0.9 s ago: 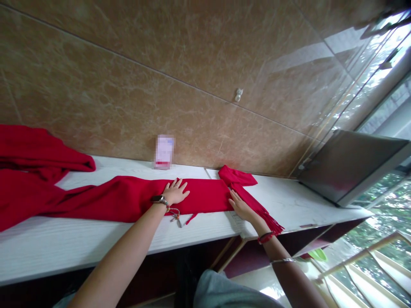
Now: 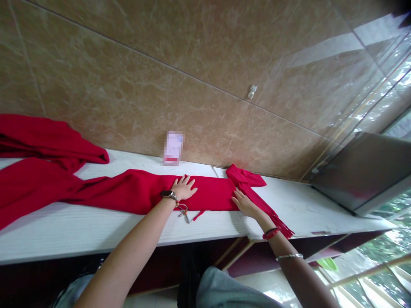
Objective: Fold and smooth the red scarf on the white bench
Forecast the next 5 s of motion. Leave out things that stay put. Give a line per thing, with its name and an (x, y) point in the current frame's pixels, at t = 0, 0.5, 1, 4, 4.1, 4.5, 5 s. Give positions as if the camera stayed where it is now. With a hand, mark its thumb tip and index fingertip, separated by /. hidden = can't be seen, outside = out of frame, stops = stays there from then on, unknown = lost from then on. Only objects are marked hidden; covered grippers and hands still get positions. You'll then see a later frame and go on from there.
right hand: (232, 198)/(228, 194) (211, 186)/(210, 180) (213, 184)/(211, 177) (148, 201)/(150, 188) (149, 200)/(151, 188) (148, 201)/(150, 186) (157, 212)/(145, 197)

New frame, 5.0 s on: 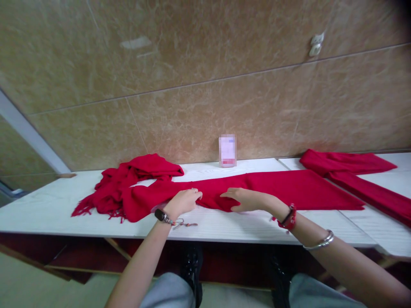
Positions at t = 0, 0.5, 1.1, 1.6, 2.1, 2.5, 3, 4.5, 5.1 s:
long red fringed scarf: (211, 193) (212, 188) (214, 183) (217, 181) (218, 182) (218, 181) (218, 182) (217, 191) (216, 190)
left hand: (195, 201)/(201, 201) (208, 203)/(217, 198) (220, 200)/(226, 197) (224, 195)/(227, 195) (232, 200)/(232, 198) (233, 197)/(233, 195) (235, 198)/(235, 196) (234, 193)/(235, 187) (237, 183)/(229, 176)
right hand: (233, 209)/(218, 196) (235, 198)/(221, 190) (243, 205)/(230, 191) (256, 202)/(250, 196) (255, 200)/(256, 201) (257, 199)/(256, 201) (257, 198)/(257, 201) (262, 204)/(257, 206) (262, 205)/(257, 207)

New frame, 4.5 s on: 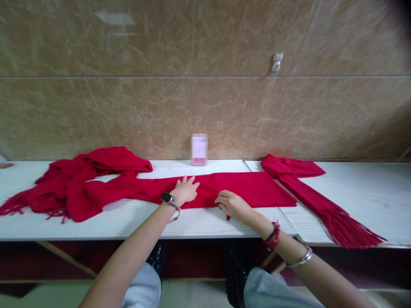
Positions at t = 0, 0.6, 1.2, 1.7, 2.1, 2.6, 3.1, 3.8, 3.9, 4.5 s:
left hand: (196, 192)/(200, 186) (202, 183)/(197, 176) (200, 178)/(196, 173) (205, 195)/(204, 185) (198, 205)/(201, 193) (207, 201)/(207, 187) (206, 203)/(207, 190) (205, 205)/(207, 191) (206, 207)/(208, 193) (212, 199)/(211, 184)
right hand: (219, 203)/(215, 205) (219, 204)/(214, 206) (219, 204)/(214, 206) (221, 204)/(209, 200) (217, 206)/(213, 207) (216, 204)/(211, 200) (217, 205)/(216, 209) (216, 206)/(215, 210) (216, 207)/(213, 211) (221, 191)/(219, 180)

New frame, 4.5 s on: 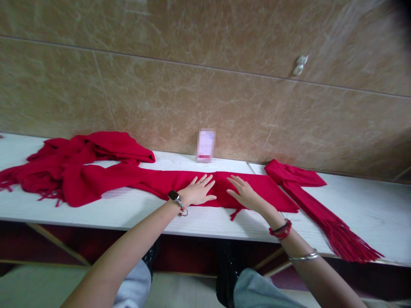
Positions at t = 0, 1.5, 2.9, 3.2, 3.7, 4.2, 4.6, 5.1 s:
left hand: (216, 198)/(215, 183) (162, 197)/(174, 189) (181, 193)/(183, 186) (183, 193)/(186, 189) (182, 190)/(183, 189) (183, 191)/(180, 191) (180, 194)/(181, 192) (169, 198)/(182, 199)
right hand: (226, 190)/(224, 179) (195, 187)/(195, 180) (197, 196)/(196, 197) (198, 194)/(198, 195) (193, 196)/(193, 190) (192, 192)/(195, 192) (191, 195)/(189, 195) (197, 202)/(195, 205)

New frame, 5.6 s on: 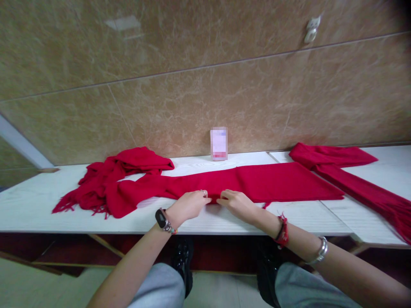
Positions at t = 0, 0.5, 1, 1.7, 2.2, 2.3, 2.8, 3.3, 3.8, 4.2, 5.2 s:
left hand: (203, 202)/(211, 203) (197, 208)/(208, 205) (204, 194)/(213, 192) (208, 188)/(210, 181) (207, 181)/(202, 175) (212, 183)/(209, 176) (213, 188)/(212, 178) (208, 188)/(209, 180) stops
right hand: (220, 202)/(219, 204) (221, 205)/(217, 204) (220, 205)/(216, 205) (221, 203)/(216, 204) (221, 204)/(218, 206) (222, 203)/(217, 206) (218, 186)/(220, 175) (215, 188)/(212, 177) (250, 183)/(242, 176) unknown

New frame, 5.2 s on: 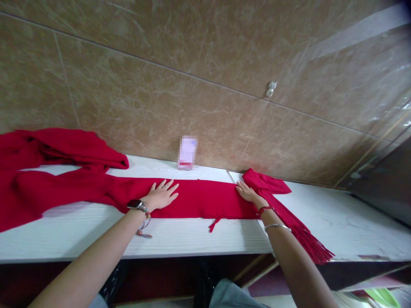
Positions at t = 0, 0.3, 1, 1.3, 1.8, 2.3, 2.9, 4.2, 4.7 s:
long red fringed scarf: (167, 196) (167, 197) (169, 195) (166, 198) (150, 197) (147, 197) (146, 198) (151, 193) (145, 191)
right hand: (238, 187)/(237, 183) (224, 187)/(225, 176) (253, 210)/(245, 206) (234, 199)/(231, 192) (138, 213)/(140, 196) (129, 224)/(135, 199) (142, 200)/(139, 196) (150, 201)/(152, 194) (152, 202)/(151, 199)

